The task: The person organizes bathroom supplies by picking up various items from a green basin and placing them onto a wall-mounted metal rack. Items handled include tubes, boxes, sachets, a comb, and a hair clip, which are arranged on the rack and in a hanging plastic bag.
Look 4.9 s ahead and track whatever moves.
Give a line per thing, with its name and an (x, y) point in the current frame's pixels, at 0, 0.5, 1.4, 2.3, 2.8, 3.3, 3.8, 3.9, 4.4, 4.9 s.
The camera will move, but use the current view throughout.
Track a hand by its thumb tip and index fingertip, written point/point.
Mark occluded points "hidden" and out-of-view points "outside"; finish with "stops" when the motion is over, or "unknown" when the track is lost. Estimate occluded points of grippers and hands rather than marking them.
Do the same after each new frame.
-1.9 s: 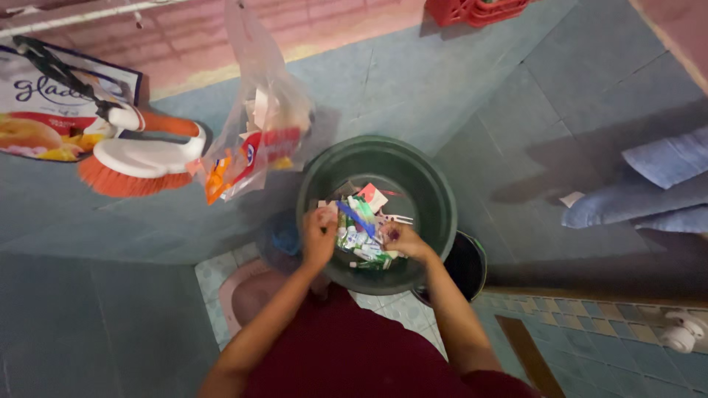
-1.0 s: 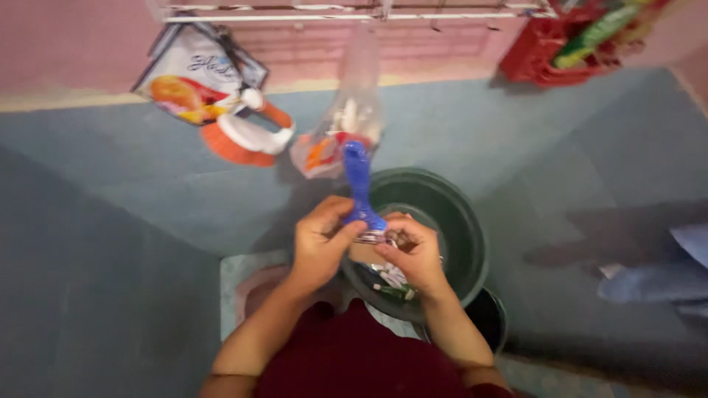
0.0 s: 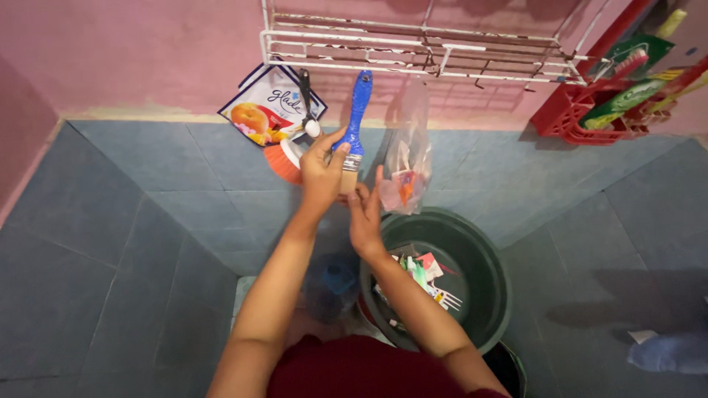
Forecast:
blue-handled paintbrush: (354, 133) (357, 128) (384, 118) stops
mint green tube: hidden hidden (426, 279) (426, 279) (426, 279) (429, 279) (496, 235) (524, 228) (592, 176) outside
left hand: (348, 146)/(348, 129) (348, 148)/(346, 131) (384, 265)/(386, 260) (395, 282)/(398, 275) (390, 279)/(395, 276) (389, 277)/(393, 277) (479, 255)/(483, 237) (504, 250)/(513, 226) (550, 201)/(561, 180) (681, 35)/outside
right hand: (353, 194)/(380, 170) (327, 258)/(349, 226) (423, 282)/(430, 283) (436, 316)/(443, 308) (433, 293)/(437, 288) (431, 285)/(437, 283) (493, 255)/(484, 244) (518, 247)/(507, 235) (551, 208)/(559, 187) outside

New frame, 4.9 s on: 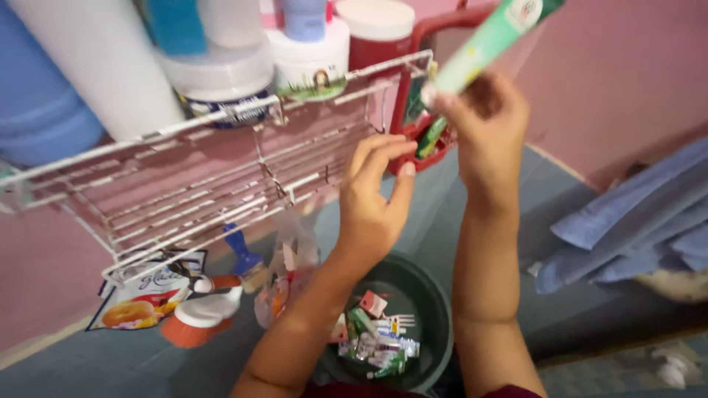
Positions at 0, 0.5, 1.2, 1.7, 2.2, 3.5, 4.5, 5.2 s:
mint green tube: (487, 44) outside outside stops
mint green tube: (363, 322) (363, 322) (363, 322) (363, 322) (363, 322) (453, 282) (486, 285) (482, 149)
left hand: (406, 165)/(410, 146) (366, 127)/(365, 89) (368, 131)/(369, 101) (408, 305)/(412, 302) (345, 349)/(349, 344) (438, 297)/(438, 280) (461, 300)/(465, 278) (395, 217)/(400, 189)
right hand: (441, 100)/(454, 70) (351, 12)/outside (368, 6)/outside (433, 235)/(434, 232) (376, 340)/(376, 341) (441, 314)/(453, 293) (475, 312)/(453, 291) (441, 190)/(450, 157)

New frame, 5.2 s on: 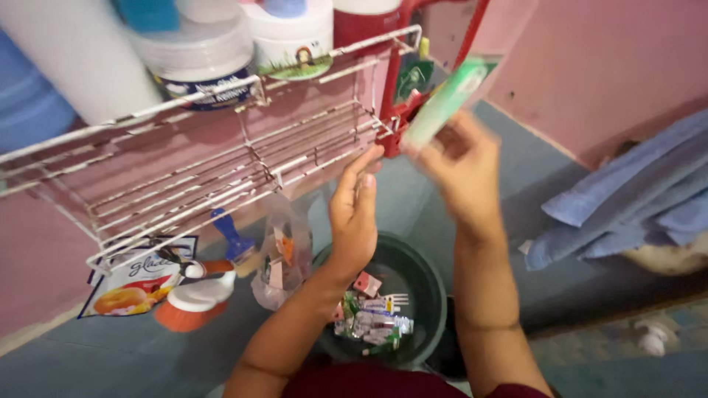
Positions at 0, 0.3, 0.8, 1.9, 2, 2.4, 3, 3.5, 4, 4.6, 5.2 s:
mint green tube: (448, 102) outside outside hidden hidden hidden hidden hidden hidden hidden hidden
two-tone green tube with white cap: hidden hidden hidden hidden hidden (352, 322) (366, 298) (451, 249) (469, 258) (455, 255) (442, 251)
left hand: (370, 179)/(375, 151) (347, 185)/(358, 165) (353, 192)/(366, 177) (376, 286)/(374, 277) (371, 299)/(368, 293) (339, 332)/(336, 324) (355, 309)/(351, 299) (441, 266)/(441, 244) (456, 273)/(460, 252) (450, 277)/(449, 252) (429, 263)/(431, 252)
right hand: (413, 150)/(423, 116) outside outside (408, 249)/(408, 251) (395, 274)/(395, 276) (354, 330)/(359, 316) (368, 310)/(370, 307) (442, 276)/(459, 263) (452, 287)/(475, 275) (460, 285)/(443, 273) (446, 279)/(429, 266)

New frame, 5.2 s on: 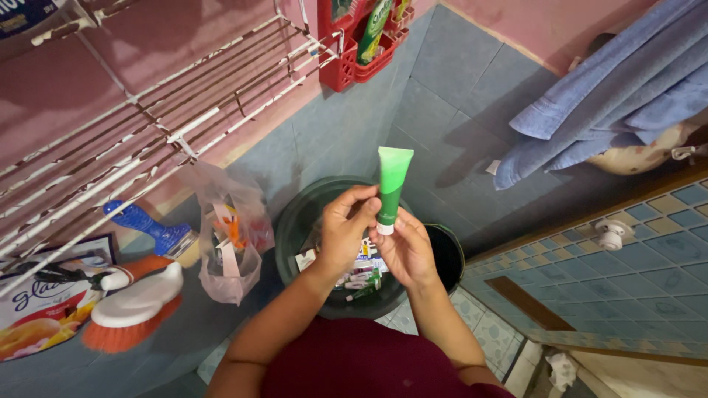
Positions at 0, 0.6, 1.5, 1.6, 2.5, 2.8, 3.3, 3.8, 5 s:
two-tone green tube with white cap: (391, 188) (393, 183) (390, 177) (386, 173) outside outside outside outside outside
left hand: (378, 203)/(379, 190) (375, 203)/(380, 189) (379, 202)/(376, 179) (374, 199)/(372, 177) (290, 174)/(301, 154) (282, 175)/(292, 156) (292, 180)/(305, 163) stops
right hand: (399, 217)/(379, 206) (392, 222)/(390, 201) (379, 219)/(386, 197) (376, 215)/(384, 191) outside outside outside outside outside

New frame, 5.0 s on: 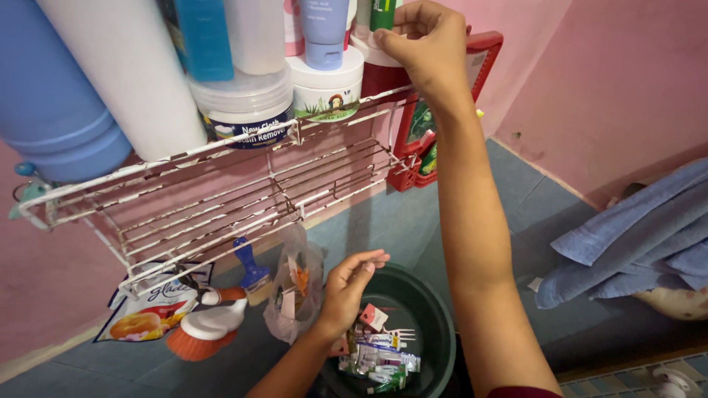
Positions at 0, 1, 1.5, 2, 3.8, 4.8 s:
two-tone green tube with white cap: (383, 14) hidden hidden hidden (383, 44) (383, 44)
yellow-green patterned tube: hidden (355, 367) (352, 367) (377, 309) hidden hidden
left hand: (371, 265)/(381, 253) (342, 345)/(346, 340) (320, 376)/(325, 371) (361, 329)/(362, 319) (384, 275)/(392, 255) (378, 292)/(387, 280)
right hand: (378, 33)/(385, 22) (374, 345)/(377, 348) (343, 371)/(352, 373) (381, 334)/(374, 327) (428, 24)/(433, 22) (473, 116)/(475, 106)

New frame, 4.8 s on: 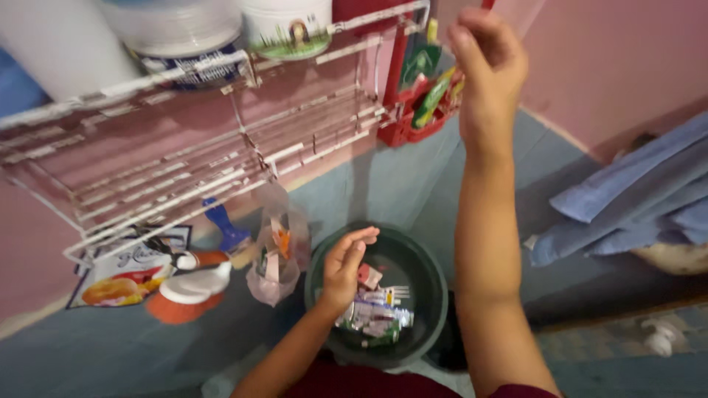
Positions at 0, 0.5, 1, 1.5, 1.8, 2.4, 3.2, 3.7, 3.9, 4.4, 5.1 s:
pink striped spray bottle: hidden hidden (391, 353) (383, 291) (407, 255) (488, 81) outside outside outside hidden hidden
left hand: (361, 244)/(371, 232) (361, 302)/(361, 301) (343, 330)/(343, 327) (362, 312)/(360, 298) (405, 289)/(396, 261) (388, 228)/(389, 205) (378, 209)/(383, 188) (392, 208)/(400, 192) (392, 206)/(399, 191) (399, 214)/(405, 201) (383, 290)/(382, 291)
right hand: (457, 43)/(460, 32) (388, 303)/(385, 304) (381, 344)/(383, 331) (385, 305)/(384, 300) (413, 274)/(409, 255) (454, 130)/(471, 91) outside outside outside (457, 1)/outside (427, 281)/(426, 282)

